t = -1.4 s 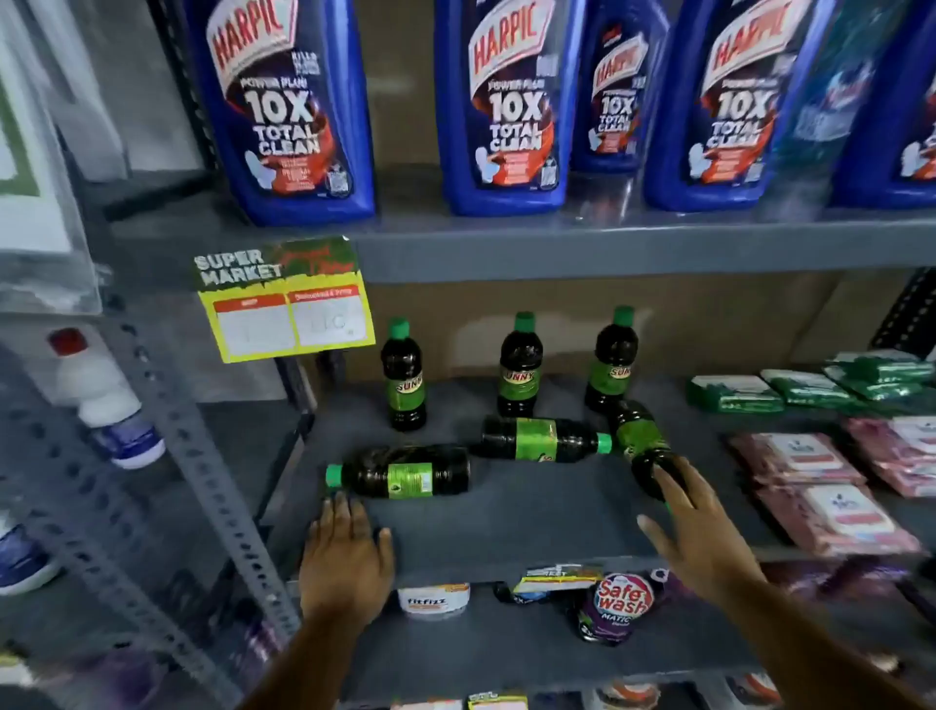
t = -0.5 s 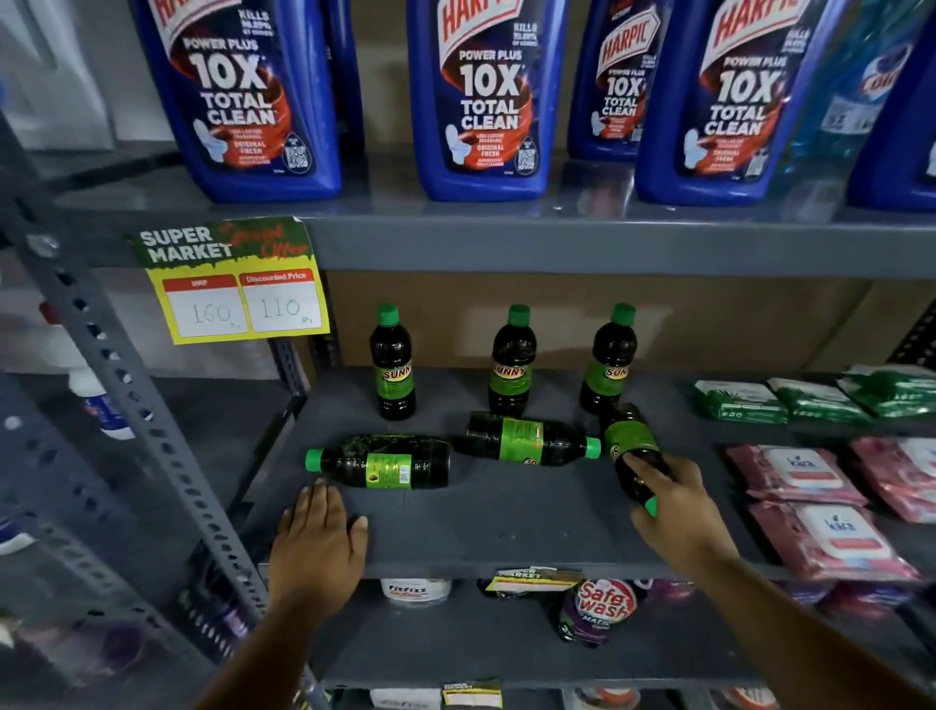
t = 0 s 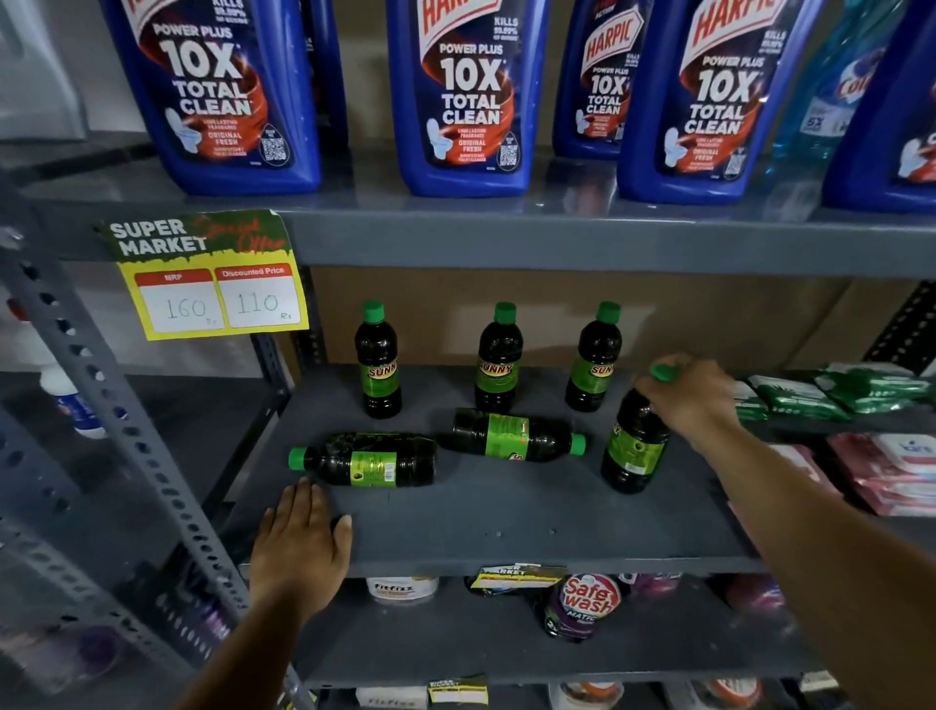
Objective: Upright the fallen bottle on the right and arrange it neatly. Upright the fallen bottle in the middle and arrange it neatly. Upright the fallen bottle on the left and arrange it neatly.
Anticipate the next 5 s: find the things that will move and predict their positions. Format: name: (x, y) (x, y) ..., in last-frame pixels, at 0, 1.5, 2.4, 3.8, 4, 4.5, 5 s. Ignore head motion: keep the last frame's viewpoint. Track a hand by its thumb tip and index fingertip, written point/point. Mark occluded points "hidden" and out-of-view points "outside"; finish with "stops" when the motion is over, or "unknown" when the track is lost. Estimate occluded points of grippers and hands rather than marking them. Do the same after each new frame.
dark Sunny bottle with green cap: (639, 435) (627, 420) stops
dark Sunny bottle with green cap: (515, 436) (515, 436) (488, 416) (505, 414) stops
dark Sunny bottle with green cap: (367, 460) (367, 460) (367, 460) (367, 460) (367, 460) (362, 453) (392, 421)
right hand: (639, 378)/(650, 373) (529, 478)/(534, 423) (504, 411)/(494, 370) (459, 447)/(508, 383) (392, 508)/(380, 437) (371, 474)/(380, 417) (379, 459)/(397, 428)

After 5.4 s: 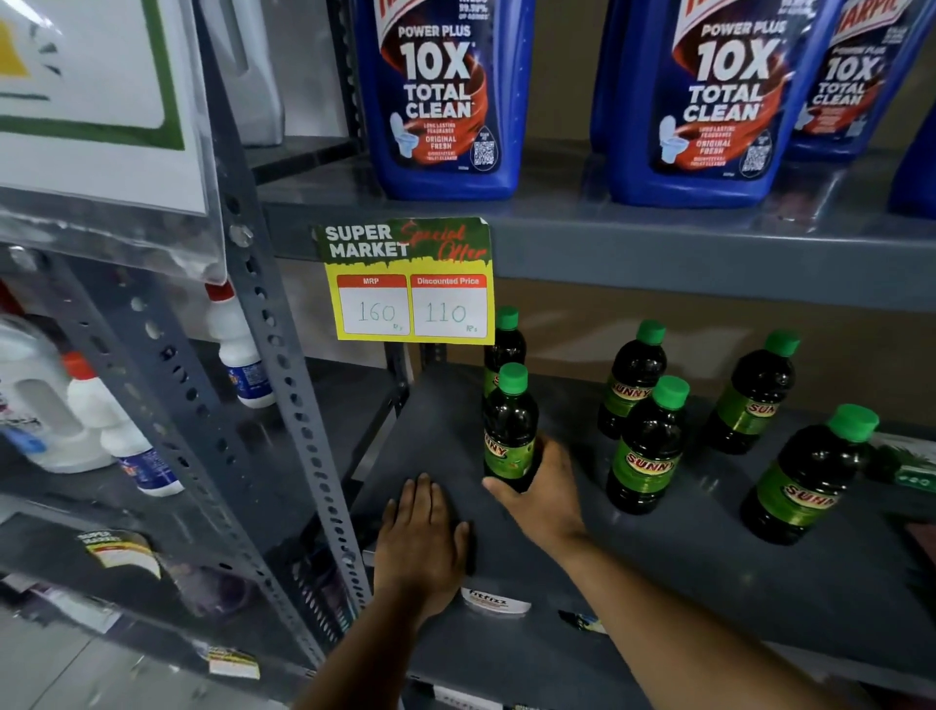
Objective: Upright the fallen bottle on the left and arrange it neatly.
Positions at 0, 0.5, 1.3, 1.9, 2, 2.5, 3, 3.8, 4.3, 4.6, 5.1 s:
dark Sunny bottle with green cap: (806, 479) (806, 479) (806, 479) (806, 479) (806, 479) (806, 479) (806, 479) (806, 479) (810, 470) (809, 476) (823, 532)
dark Sunny bottle with green cap: (648, 448) (648, 448) (648, 448) (648, 448) (648, 448) (648, 448) (647, 446) (650, 513) stops
dark Sunny bottle with green cap: (509, 430) (504, 434) (503, 442) (491, 492) stops
left hand: (461, 519)/(432, 477) (460, 517)/(431, 475) (455, 512)/(439, 469) (449, 508)/(440, 467) stops
right hand: (486, 483)/(522, 444) (483, 488)/(515, 455) (484, 494)/(509, 458) (474, 547)/(503, 505) (473, 550)/(502, 510) (557, 516)/(619, 497) (602, 492)/(649, 466) (600, 573)/(661, 509) (742, 512)/(800, 494) (745, 519)/(798, 503) (748, 576)/(799, 559)

